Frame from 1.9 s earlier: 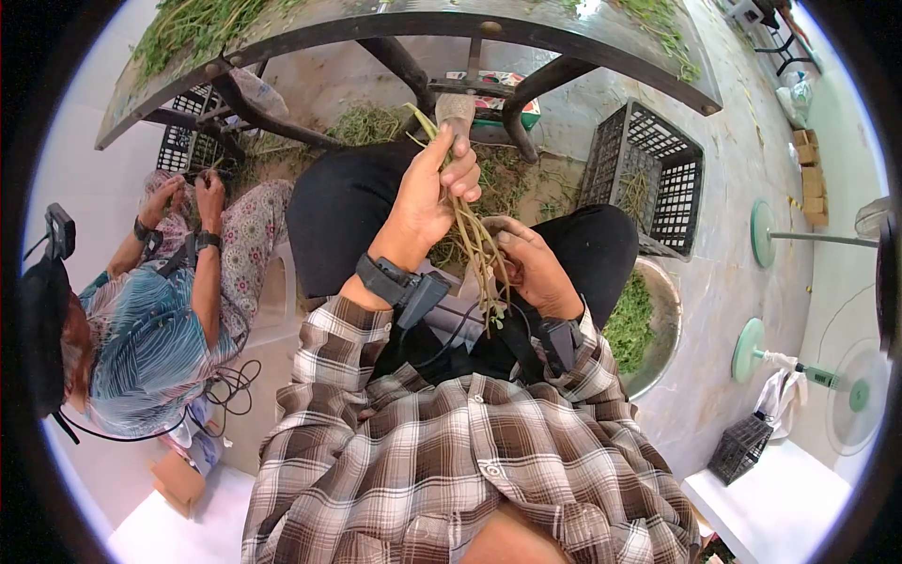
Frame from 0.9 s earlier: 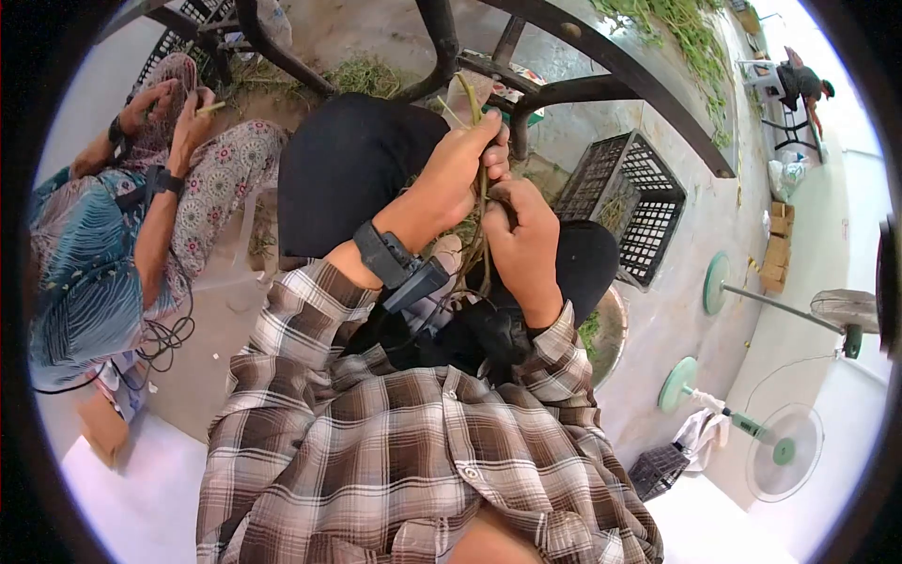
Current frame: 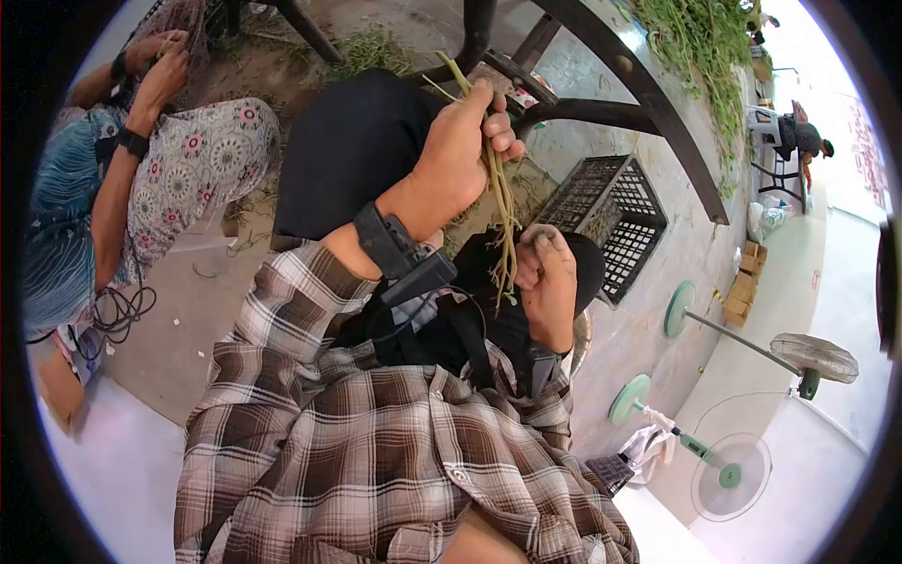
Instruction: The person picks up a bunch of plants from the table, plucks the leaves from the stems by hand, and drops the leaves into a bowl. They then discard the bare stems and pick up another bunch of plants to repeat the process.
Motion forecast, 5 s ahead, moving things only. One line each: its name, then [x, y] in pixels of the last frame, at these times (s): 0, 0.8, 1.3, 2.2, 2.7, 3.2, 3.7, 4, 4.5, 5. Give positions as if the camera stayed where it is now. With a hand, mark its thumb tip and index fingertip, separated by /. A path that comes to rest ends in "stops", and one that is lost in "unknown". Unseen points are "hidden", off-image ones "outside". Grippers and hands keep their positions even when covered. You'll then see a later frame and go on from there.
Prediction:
bunch of stripped plant stems: [499, 186] [497, 204] [490, 201] [489, 213] [489, 228] [485, 240] stops
left hand: [483, 82]/[503, 105] [470, 85]/[494, 110] [463, 81]/[484, 105] [497, 90]/[512, 127] [535, 115]/[540, 166] [535, 124]/[542, 176] [537, 132]/[542, 180] [534, 133]/[539, 181] [534, 133]/[539, 181] [522, 131]/[529, 169]
right hand: [539, 240]/[530, 238] [519, 298]/[509, 286] [520, 298]/[512, 291] [531, 272]/[521, 259] [493, 296]/[472, 264] [487, 308]/[468, 287] [488, 313]/[470, 298] [484, 309]/[470, 297] [478, 292]/[468, 288] [527, 286]/[516, 282]

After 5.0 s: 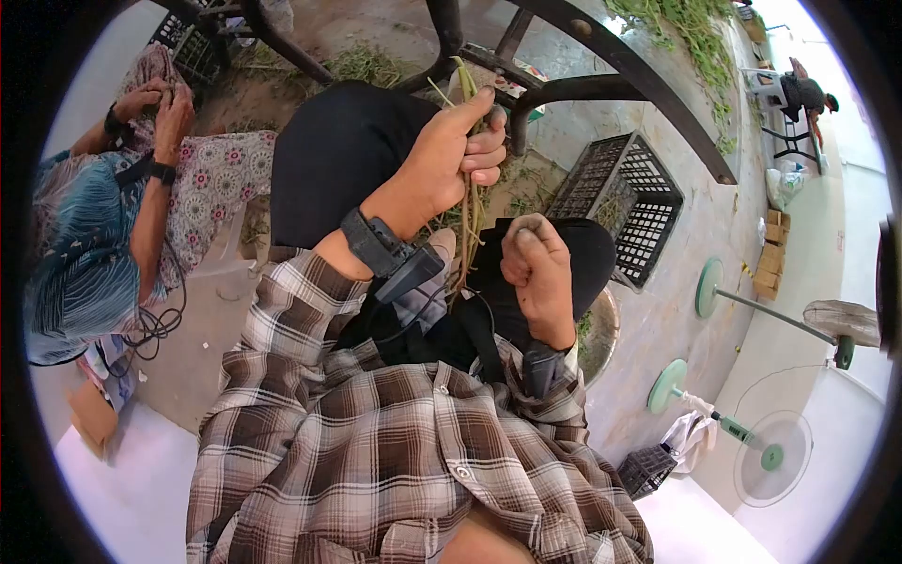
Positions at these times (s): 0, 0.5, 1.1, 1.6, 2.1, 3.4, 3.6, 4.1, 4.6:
bunch of stripped plant stems: [469, 192] [468, 191] [470, 187] [478, 193] [497, 194] hidden hidden hidden hidden
left hand: [489, 94]/[500, 123] [487, 96]/[497, 125] [472, 82]/[484, 112] [484, 93]/[495, 121] [503, 118]/[519, 140] [482, 108]/[498, 108] [482, 112]/[496, 115] [486, 111]/[499, 116] [491, 113]/[509, 119]
right hand: [523, 235]/[513, 233] [474, 240]/[479, 223] [611, 242]/[607, 234] [586, 234]/[594, 210] [493, 224]/[483, 223] [628, 262]/[616, 254] [619, 272]/[606, 264] [592, 269]/[579, 263] unknown

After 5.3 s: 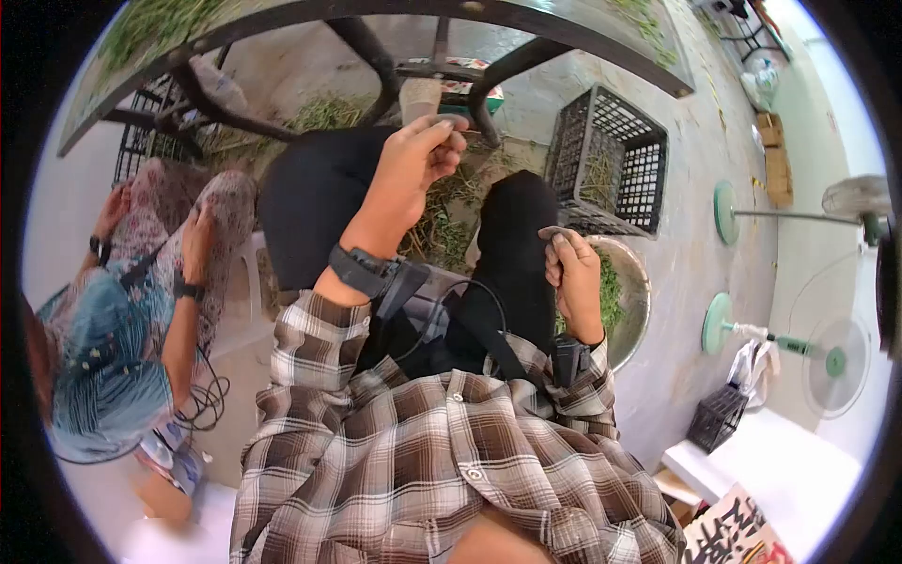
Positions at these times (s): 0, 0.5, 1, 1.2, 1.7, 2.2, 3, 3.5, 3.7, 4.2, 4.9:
small thin plant stem: hidden hidden hidden hidden hidden hidden [599, 182] [604, 216] [583, 226] [590, 250] [592, 306]
left hand: [442, 126]/[458, 127] [452, 105]/[461, 112] [554, 48]/[550, 29] [621, 6]/outside [596, 1]/outside outside [609, 22]/[623, 9] [591, 238]/[611, 190] [583, 256]/[588, 232] [571, 263]/[585, 263] [590, 325]/[583, 326]
right hand: [556, 238]/[543, 235] [596, 216]/[589, 215] [539, 199]/[532, 199] [533, 193]/[526, 193] [498, 177]/[496, 176] [483, 169]/[485, 161] [614, 174]/[605, 185] [661, 207]/[650, 241] [658, 233]/[635, 262] [635, 279]/[617, 258] [606, 317]/[596, 298]

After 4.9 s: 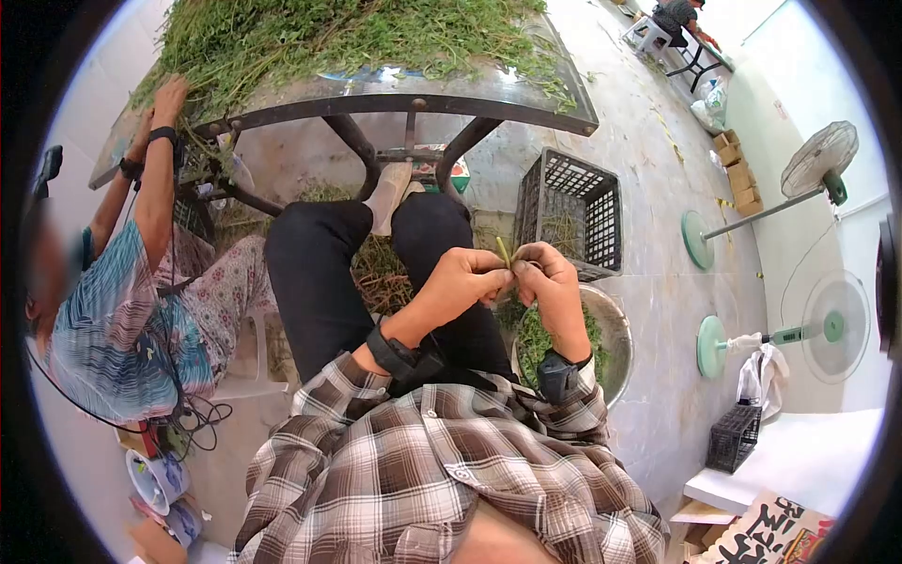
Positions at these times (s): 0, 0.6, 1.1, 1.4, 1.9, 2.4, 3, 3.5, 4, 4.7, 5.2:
small thin plant stem: [507, 262] [499, 262] [561, 234] hidden hidden hidden hidden hidden hidden hidden hidden
bunch of leafy green plants: hidden hidden hidden hidden hidden hidden [356, 8] [364, 20] outside [385, 8] outside
left hand: [508, 274]/[507, 281] [486, 238]/[497, 242] [470, 227]/[483, 231] [466, 228]/[482, 230] [507, 240]/[527, 233] [405, 108]/[428, 102] [327, 36]/[326, 32] [336, 37]/[331, 32] [321, 5]/[324, 10] [344, 14]/[343, 25] outside
right hand: [518, 266]/[511, 259] [516, 273]/[509, 274] [573, 232]/[562, 236] [569, 270]/[563, 270] [590, 300]/[580, 296] [593, 234]/[583, 233] [353, 76]/[336, 83] [383, 94]/[369, 98] [384, 97]/[372, 100] stops

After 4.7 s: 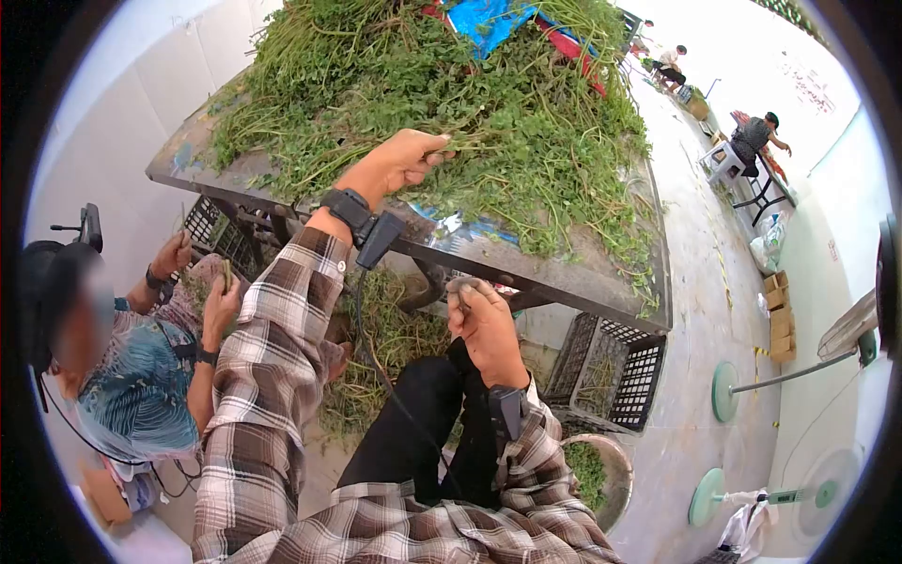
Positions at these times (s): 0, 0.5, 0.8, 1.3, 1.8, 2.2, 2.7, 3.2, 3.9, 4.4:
bunch of leafy green plants: [496, 145] [532, 112] [539, 43] [545, 18] [524, 51] [504, 27] [359, 163] [287, 343] [363, 353] [350, 339]
left hand: [446, 136]/[442, 152] [494, 108]/[487, 124] [487, 55]/[492, 60] [475, 5]/[486, 12] [478, 45]/[485, 58] [454, 48]/[463, 62] [294, 247]/[310, 224] [248, 408]/[257, 375] [333, 374]/[344, 381] [331, 365]/[340, 375]
right hand: [467, 287]/[455, 286] [473, 289]/[459, 289] [471, 289]/[457, 289] [463, 292]/[449, 292] [456, 293]/[441, 293] [445, 294]/[432, 295] [459, 310]/[445, 311] [463, 314]/[452, 316] [416, 332]/[407, 335] [344, 393]/[343, 375]

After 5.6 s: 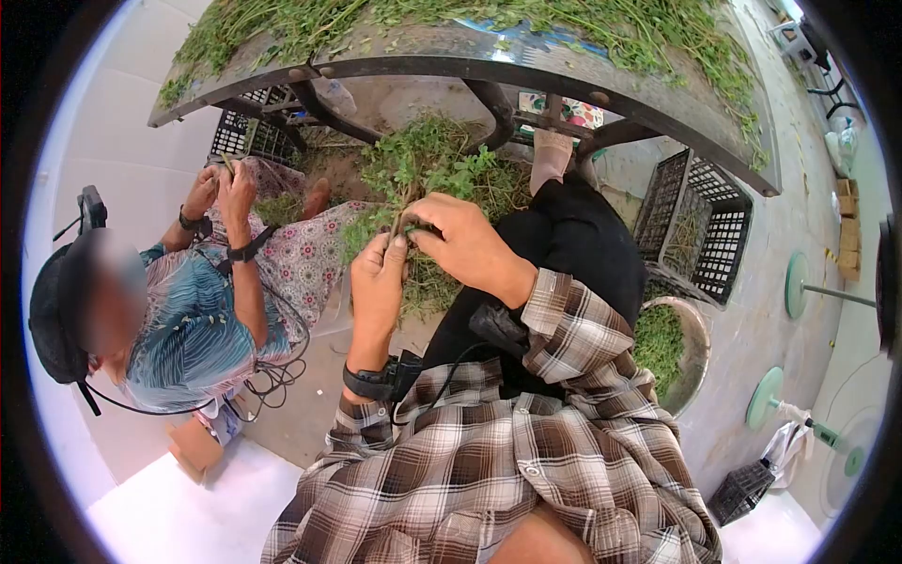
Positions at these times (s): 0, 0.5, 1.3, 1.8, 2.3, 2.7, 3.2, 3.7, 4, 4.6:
left hand: [402, 239]/[407, 255] [390, 242]/[402, 250] [376, 235]/[389, 237] [383, 237]/[393, 238] [387, 235]/[397, 240] [393, 236]/[401, 242] [372, 247]/[381, 246] [387, 253]/[393, 259] [400, 252]/[405, 263] [395, 259]/[403, 261]
right hand: [419, 234]/[418, 218] [456, 186]/[450, 187] [449, 218]/[447, 203] [459, 199]/[460, 199] [445, 207]/[435, 196] [439, 223]/[432, 210] [496, 170]/[495, 161] [455, 197]/[451, 190] [441, 229]/[434, 219] [454, 230]/[448, 219]

